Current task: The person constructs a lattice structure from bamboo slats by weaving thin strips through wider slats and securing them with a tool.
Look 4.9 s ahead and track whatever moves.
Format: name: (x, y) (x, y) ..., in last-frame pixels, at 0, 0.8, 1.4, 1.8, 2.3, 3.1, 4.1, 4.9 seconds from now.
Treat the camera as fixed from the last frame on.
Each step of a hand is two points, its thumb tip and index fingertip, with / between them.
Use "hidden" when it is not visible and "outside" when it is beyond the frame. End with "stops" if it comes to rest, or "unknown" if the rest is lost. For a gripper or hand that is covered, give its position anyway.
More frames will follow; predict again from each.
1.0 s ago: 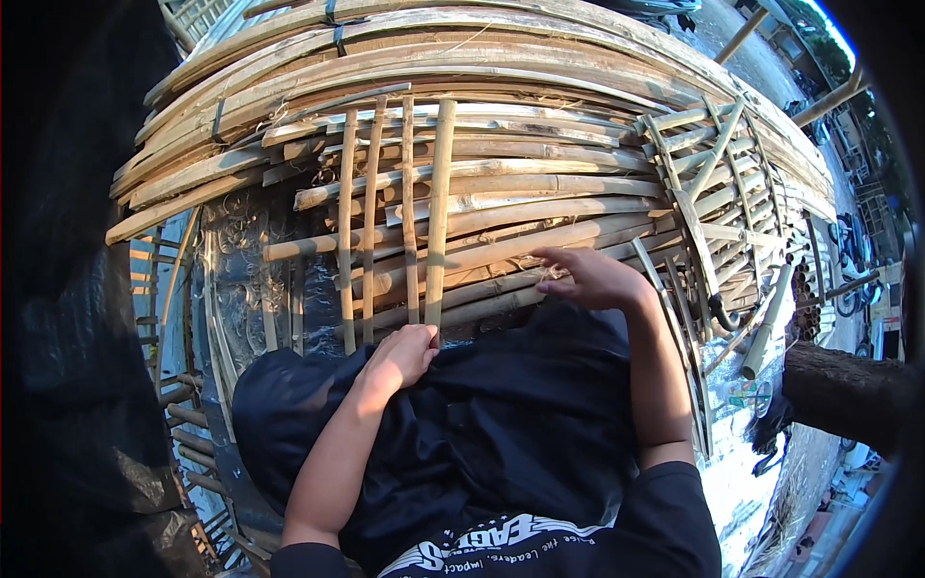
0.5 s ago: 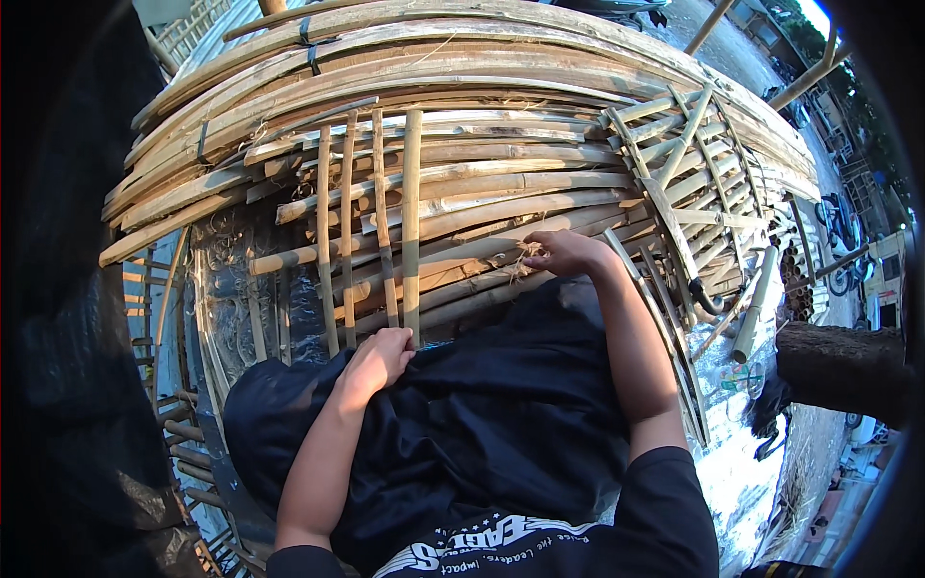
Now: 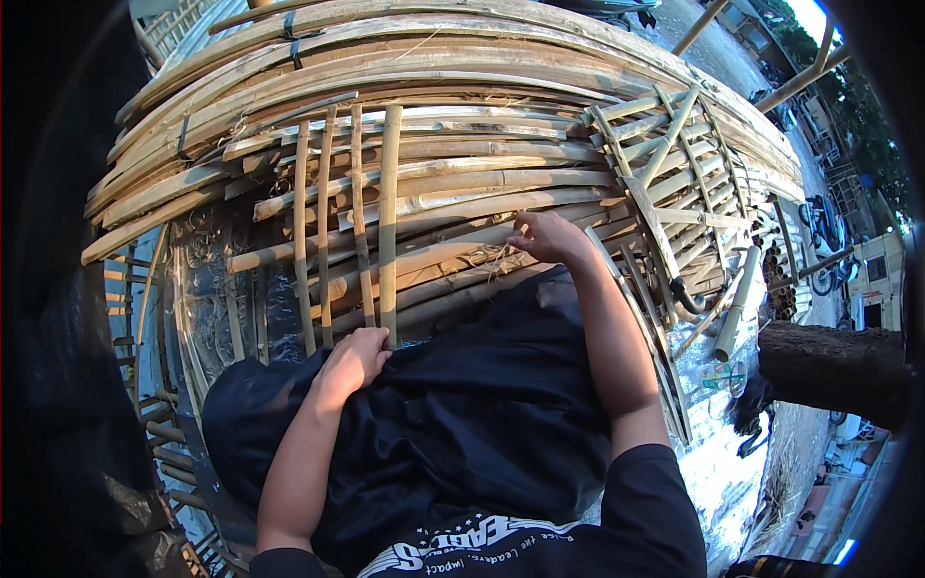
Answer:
right hand: (510, 240)/(519, 226) (521, 208)/(520, 168) (515, 208)/(516, 167) (515, 213)/(515, 167) (517, 212)/(516, 167) (519, 211)/(517, 168) (527, 204)/(520, 165) (645, 317)/(647, 290)

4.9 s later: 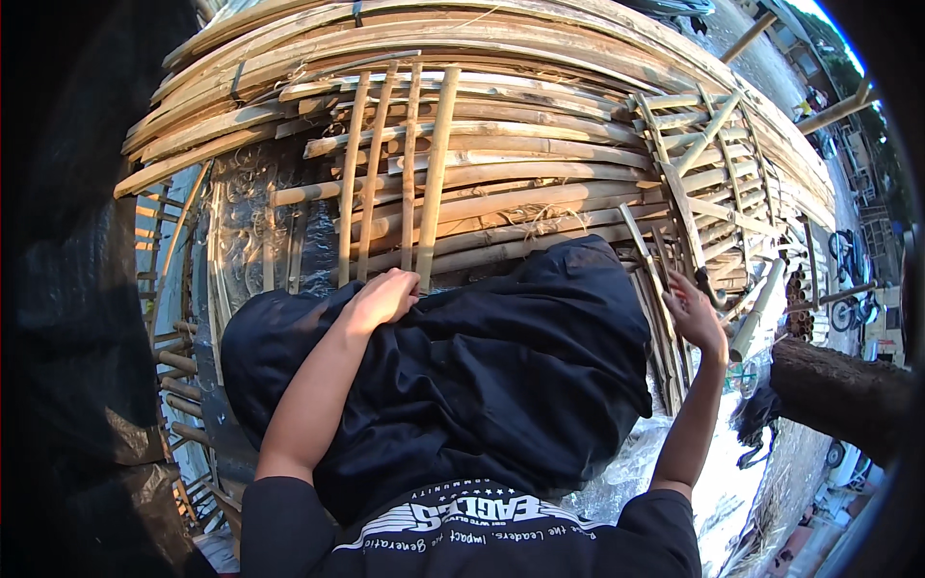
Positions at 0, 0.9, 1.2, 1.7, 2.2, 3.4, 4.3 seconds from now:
long dark bamboo strip: (669, 282) (669, 282) (669, 282) (678, 323) (688, 320) (676, 321) (676, 321)
short pale bamboo strip: (658, 340) (658, 340) (658, 340) (658, 340) (658, 340) (650, 332) (639, 347)
right hand: (666, 295)/(670, 271) (666, 384)/(676, 382) (669, 385)/(673, 385) (673, 380)/(674, 379) (682, 375)/(686, 374) (660, 381)/(669, 374) (675, 366)/(686, 354)

